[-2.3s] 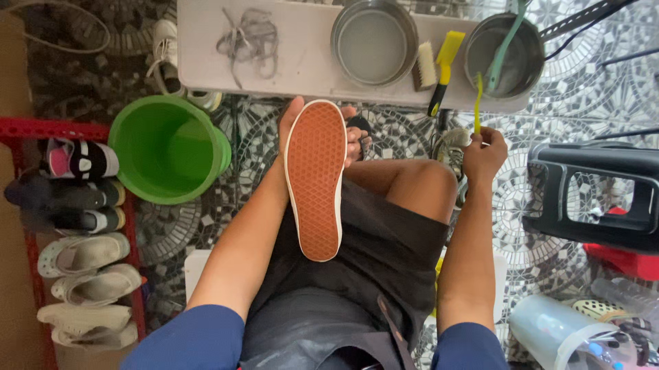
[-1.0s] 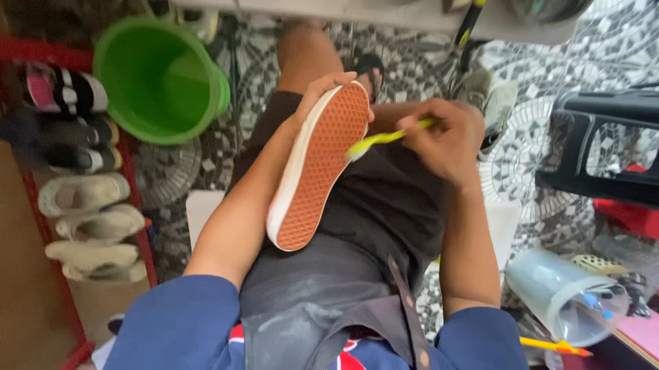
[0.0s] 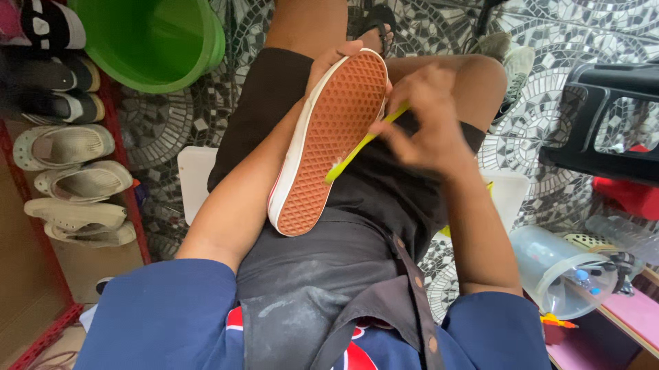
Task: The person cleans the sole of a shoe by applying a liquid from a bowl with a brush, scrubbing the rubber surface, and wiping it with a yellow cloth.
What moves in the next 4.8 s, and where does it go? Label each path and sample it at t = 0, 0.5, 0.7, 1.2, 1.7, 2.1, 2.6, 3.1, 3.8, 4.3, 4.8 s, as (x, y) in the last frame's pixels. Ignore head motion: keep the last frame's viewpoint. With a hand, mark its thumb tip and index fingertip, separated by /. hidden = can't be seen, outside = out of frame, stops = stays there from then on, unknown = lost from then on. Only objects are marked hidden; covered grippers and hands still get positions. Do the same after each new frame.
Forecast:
yellow toothbrush: (366, 142) (380, 126) (359, 148) (342, 171) (365, 140) (362, 142) (341, 172) (365, 138) (345, 168) (368, 133) (345, 167)
left hand: (361, 44)/(382, 81) (359, 49)/(385, 85) (363, 49)/(353, 72) (361, 52)/(373, 80) (363, 57)/(361, 76) (360, 49)/(374, 72) (362, 50)/(376, 73) (361, 51)/(376, 76) (365, 53)/(356, 75) (360, 52)/(390, 95) (365, 51)/(351, 74)
right hand: (368, 128)/(392, 113) (390, 107)/(419, 97) (361, 133)/(382, 123) (349, 152)/(366, 148) (370, 118)/(398, 112) (368, 120)/(397, 113) (344, 153)/(366, 148) (375, 115)/(395, 115) (348, 147)/(367, 147) (373, 111)/(403, 109) (348, 151)/(368, 144)

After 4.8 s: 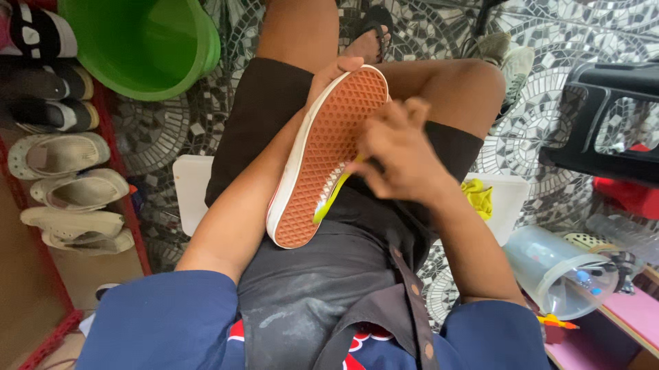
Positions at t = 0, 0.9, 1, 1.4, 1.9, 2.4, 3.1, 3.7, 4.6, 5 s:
yellow toothbrush: (343, 180) (364, 149) (346, 176) (346, 172) (361, 150) (343, 175) (362, 147) (338, 184) (338, 199) (336, 211)
left hand: (361, 60)/(348, 84) (359, 59)/(355, 79) (362, 60)/(351, 84) (359, 60)/(344, 85) (357, 62)/(371, 90) (356, 62)/(354, 82) (358, 61)/(355, 90) (365, 60)/(347, 83) (363, 57)/(370, 83) (352, 58)/(388, 108)
right hand: (345, 164)/(366, 157) (374, 125)/(394, 123) (353, 149)/(378, 144) (350, 158)/(371, 149) (369, 124)/(388, 121) (345, 161)/(370, 147) (364, 130)/(390, 117) (338, 167)/(361, 158) (340, 185)/(365, 182) (343, 198)/(360, 185)

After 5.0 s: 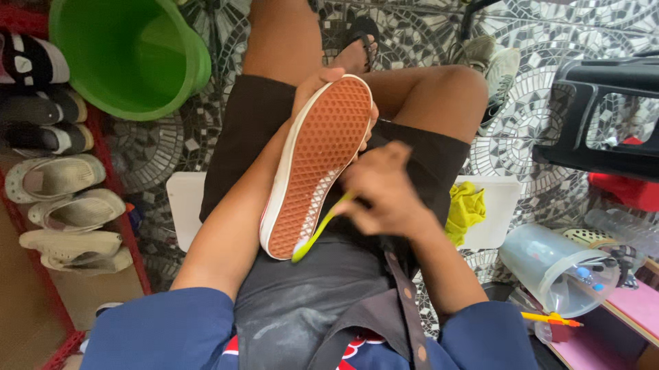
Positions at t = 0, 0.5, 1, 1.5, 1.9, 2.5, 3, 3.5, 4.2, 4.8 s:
yellow toothbrush: (325, 222) outside outside outside outside outside (423, 10) (339, 196) (330, 204) (337, 196)
left hand: (338, 71)/(375, 120) (354, 77)/(385, 119) (359, 74)/(387, 109) (360, 76)/(388, 105) (360, 76)/(386, 105) (351, 72)/(383, 115) (345, 72)/(377, 114) (358, 75)/(370, 99) (360, 77)/(375, 103) (357, 77)/(379, 106)
right hand: (333, 209)/(349, 195) (583, 20)/(586, 5) outside (560, 9)/outside outside outside (451, 19)/(445, 32) (339, 185)/(360, 173) (332, 194)/(355, 183) (337, 186)/(361, 175)

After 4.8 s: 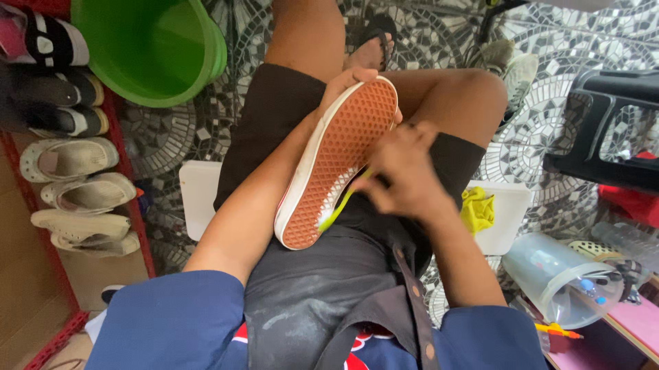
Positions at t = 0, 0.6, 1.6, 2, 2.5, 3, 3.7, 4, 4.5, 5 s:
red sneaker with brown waffle sole: (335, 161) (336, 161) (336, 161) (335, 163) (334, 163) (334, 157) (334, 93) (391, 146) (373, 175) (390, 167)
yellow toothbrush: (349, 193) (353, 187) (365, 179) (353, 188) (345, 203) (405, 174) (477, 136) (535, 114) (465, 75) (479, 102)
left hand: (374, 74)/(395, 104) (375, 73)/(398, 111) (373, 69)/(399, 110) (371, 64)/(399, 104) (368, 62)/(397, 102) (361, 67)/(391, 101) (212, 46)/outside (230, 168)/(288, 151) (309, 96)/(357, 81) (386, 48)/(453, 107)
right hand: (350, 182)/(375, 172) (361, 170)/(384, 162) (368, 167)/(399, 157) (357, 177)/(382, 169) (346, 192)/(372, 179) (414, 167)/(449, 158) (417, 183)/(401, 165) (493, 144)/(466, 126) (420, 131)/(400, 130) (441, 124)/(428, 103)

